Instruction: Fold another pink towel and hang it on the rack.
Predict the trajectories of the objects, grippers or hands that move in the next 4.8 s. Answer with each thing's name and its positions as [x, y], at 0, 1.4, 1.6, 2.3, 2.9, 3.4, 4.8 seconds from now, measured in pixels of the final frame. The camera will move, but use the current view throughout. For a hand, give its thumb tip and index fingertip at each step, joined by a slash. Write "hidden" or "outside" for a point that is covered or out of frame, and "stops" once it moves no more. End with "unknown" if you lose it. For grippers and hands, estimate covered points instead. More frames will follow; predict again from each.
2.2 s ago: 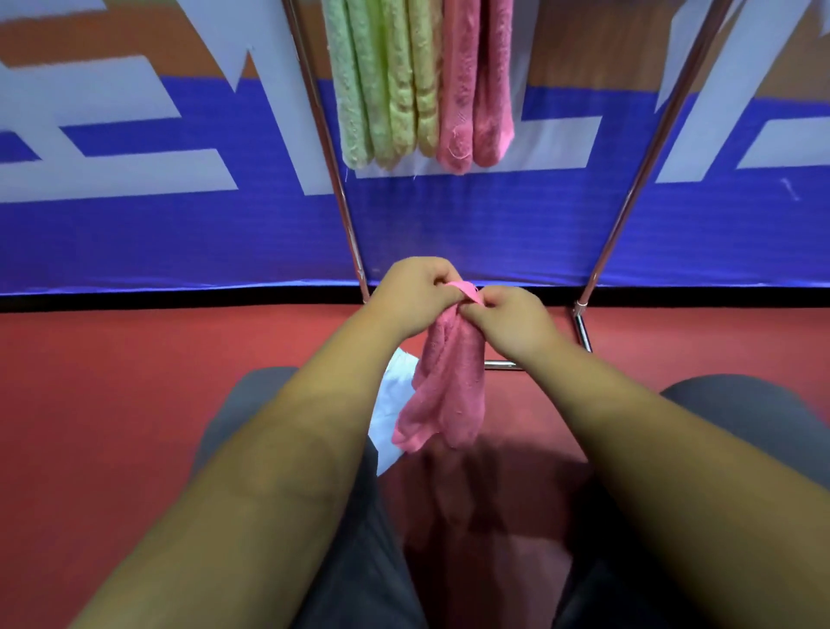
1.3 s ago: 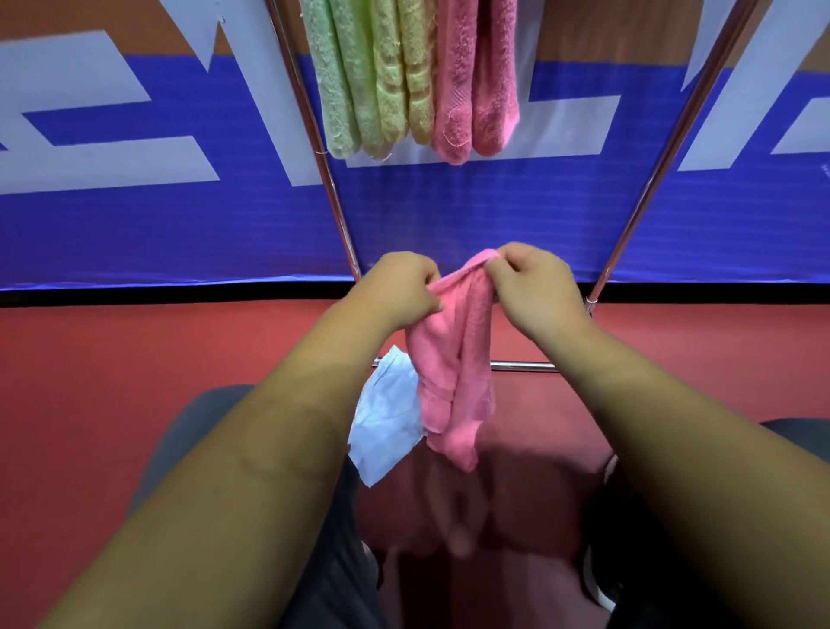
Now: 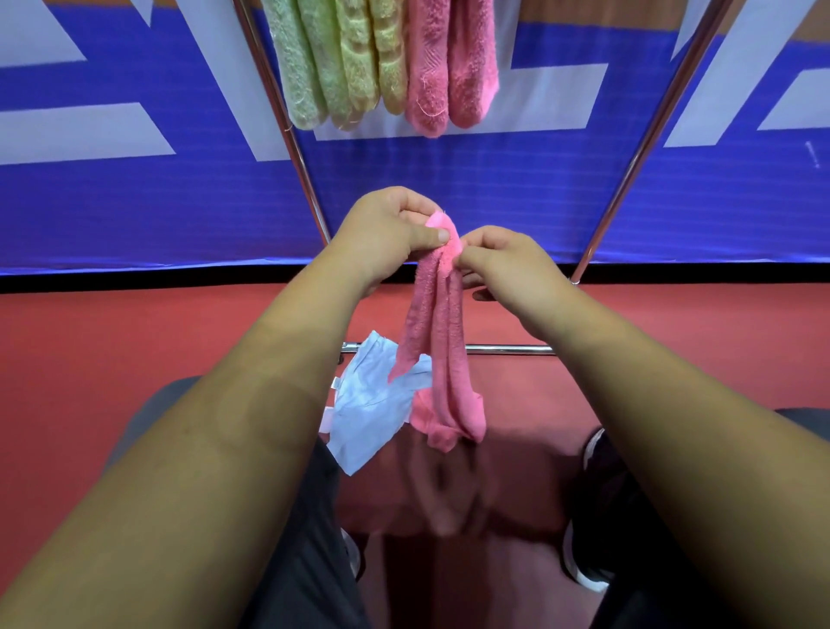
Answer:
pink terry towel: [444, 335] [465, 339] [466, 328] [445, 346] [456, 332] [464, 328] [449, 321]
left hand: [442, 246]/[434, 225] [456, 282]/[456, 255] [433, 301]/[421, 289] [418, 241]/[426, 230] [449, 257]/[461, 233] [462, 232]/[457, 229] [458, 214]/[448, 206]
right hand: [457, 262]/[453, 264] [473, 243]/[481, 243] [498, 223]/[502, 228] [443, 310]/[443, 306] [477, 246]/[480, 243] [483, 232]/[489, 225] [499, 261]/[489, 255]

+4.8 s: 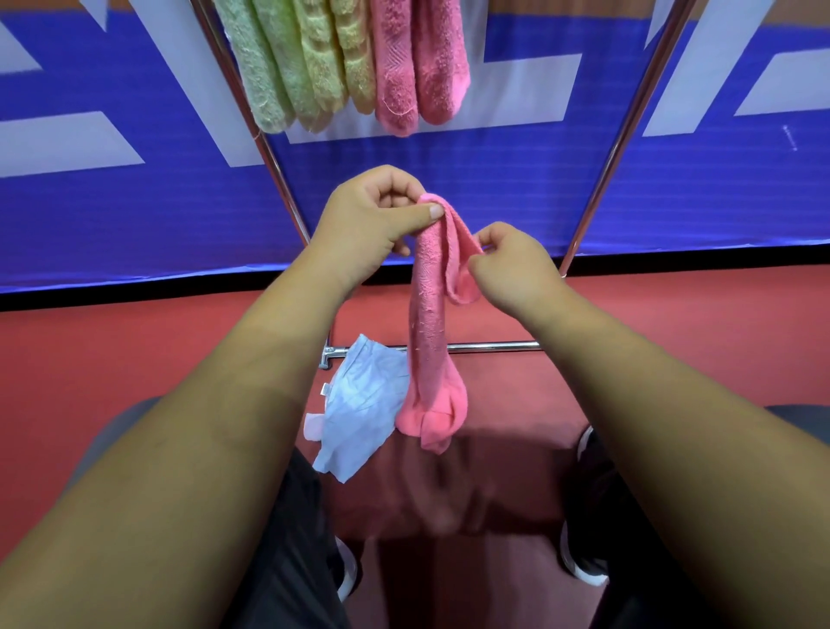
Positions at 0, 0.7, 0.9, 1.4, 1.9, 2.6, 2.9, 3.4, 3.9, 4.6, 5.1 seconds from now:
pink terry towel: [429, 324] [415, 326] [415, 323] [428, 305] [425, 292] [424, 238] [394, 243] [412, 286] [415, 305] [420, 299] [410, 305]
left hand: [432, 215]/[421, 207] [413, 216]/[402, 206] [413, 215]/[414, 200] [365, 192]/[362, 180] [330, 146]/[326, 123] [298, 70]/[287, 27] [290, 84]/[276, 45] [294, 103]/[292, 83] [310, 132]/[311, 116] [338, 123]/[337, 114] [394, 136]/[387, 117]
right hand: [478, 260]/[468, 255] [451, 274]/[457, 260] [491, 282]/[469, 288] [488, 207]/[485, 181] [525, 125]/[520, 131] [583, 12]/[555, 2] [538, 42]/[516, 47] [525, 66]/[500, 75] [505, 89]/[493, 121] [505, 87]/[485, 105] [422, 120]/[405, 114]

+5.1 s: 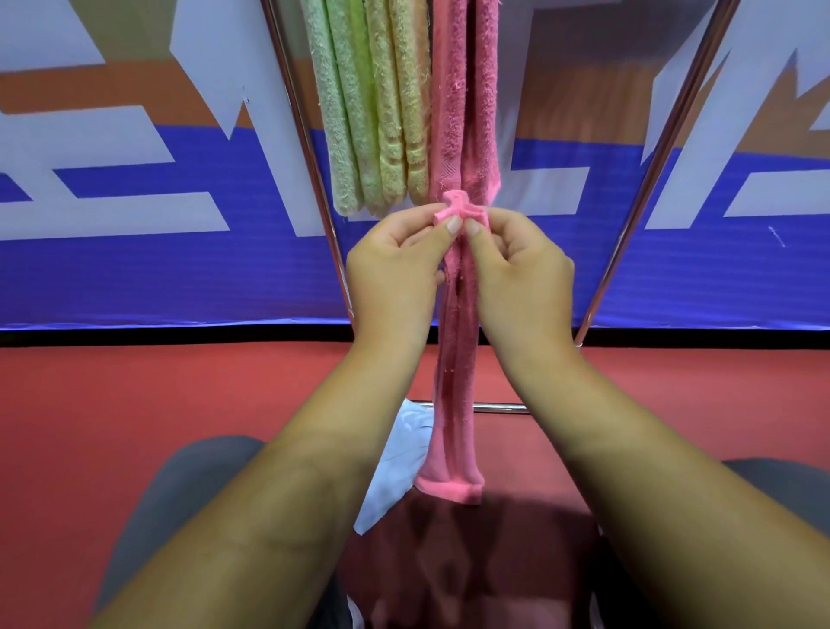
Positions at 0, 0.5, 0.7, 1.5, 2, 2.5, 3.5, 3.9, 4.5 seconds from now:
pink terry towel: [456, 350] [454, 348] [453, 345] [465, 317] [484, 325] [500, 325] [450, 353] [483, 346] [487, 344]
left hand: [453, 230]/[448, 217] [452, 236]/[447, 203] [464, 234]/[450, 206] [438, 201]/[446, 178] [451, 224]/[476, 260] [483, 292]/[483, 287] [431, 265]/[446, 268] [463, 293]/[456, 291] [483, 310]/[489, 303]
right hand: [475, 222]/[463, 217] [478, 251]/[459, 199] [480, 264]/[458, 205] [481, 219]/[470, 214] [527, 194]/[509, 197] [559, 205]/[538, 205] [470, 261]/[466, 262] [519, 247]/[503, 253] [533, 249]/[513, 263]

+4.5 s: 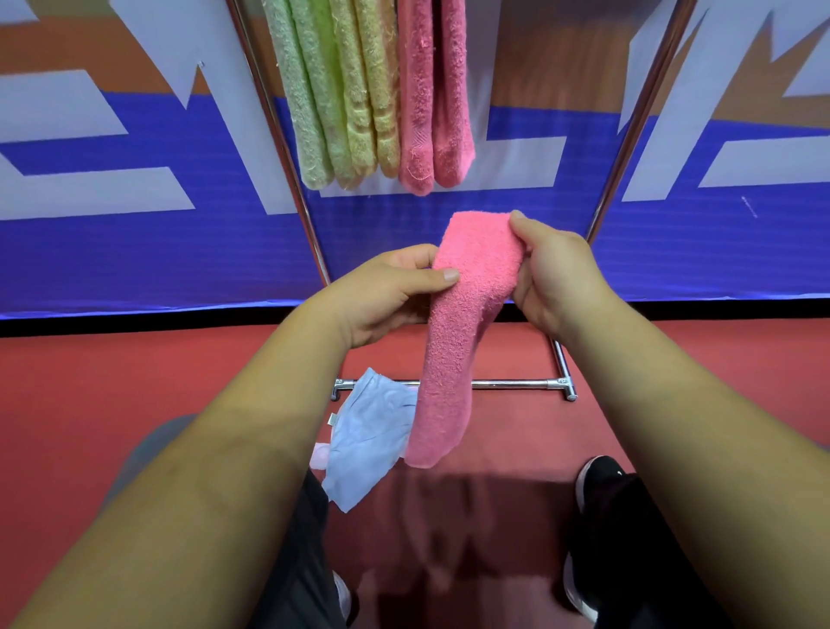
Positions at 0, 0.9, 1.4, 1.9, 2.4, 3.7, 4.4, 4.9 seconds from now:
pink terry towel: [460, 318] [484, 319] [445, 331] [445, 331] [445, 325] [458, 258] [443, 312] [465, 106]
left hand: [455, 283]/[462, 276] [468, 304]/[452, 302] [441, 265]/[443, 271] [427, 259]/[436, 255] [437, 280]/[432, 260] [416, 294]/[415, 288] [413, 262]/[411, 250] [366, 108]/[372, 95]
right hand: [506, 219]/[486, 235] [507, 236]/[494, 230] [478, 238]/[468, 244] [470, 254]/[461, 232] [458, 263]/[459, 220] [508, 256]/[507, 213] [483, 308]/[491, 327] [535, 120]/[545, 111]

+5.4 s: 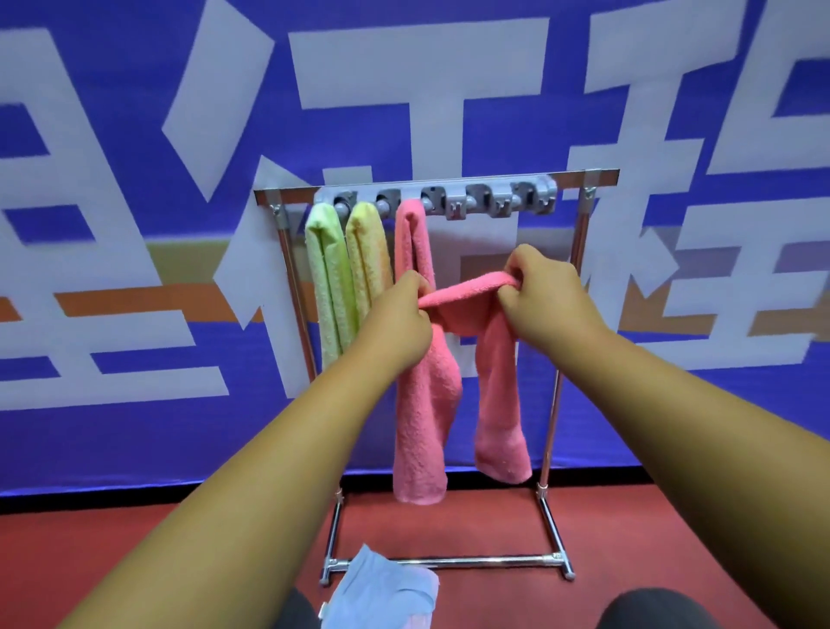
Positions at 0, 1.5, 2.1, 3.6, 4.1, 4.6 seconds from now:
pink terry towel: [467, 301] [479, 288] [466, 300] stops
left hand: [416, 313]/[428, 303] [444, 223]/[439, 207] [430, 228]/[432, 211] [464, 347]/[447, 339] [445, 378]/[443, 368] [436, 389]/[438, 383]
right hand: [512, 282]/[511, 280] [493, 226]/[496, 219] [488, 236]/[491, 227] [481, 345]/[483, 343] [486, 363]/[489, 364] [477, 398]/[482, 388]

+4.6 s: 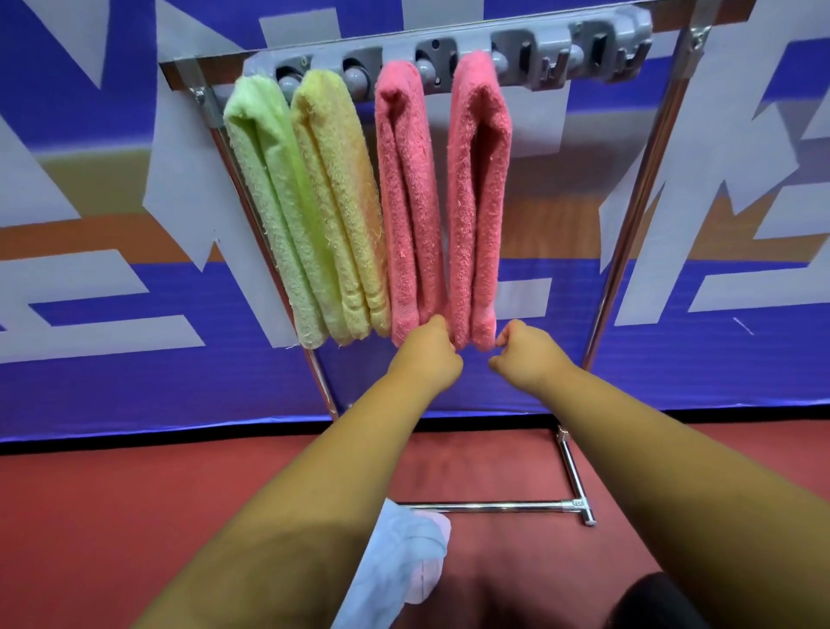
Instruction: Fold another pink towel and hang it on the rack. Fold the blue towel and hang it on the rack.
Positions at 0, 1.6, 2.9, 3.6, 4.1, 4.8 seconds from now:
light blue towel: [389, 564] [361, 551] [376, 583] outside outside outside
left hand: [444, 353]/[447, 344] [344, 620]/[348, 620] [398, 531]/[406, 515] [424, 435]/[427, 446] [404, 427]/[421, 428] [317, 415]/[329, 390]
right hand: [498, 362]/[505, 349] [408, 578]/[414, 579] [418, 523]/[415, 533] [465, 450]/[477, 473] [473, 470]/[474, 478] [526, 475]/[515, 475]

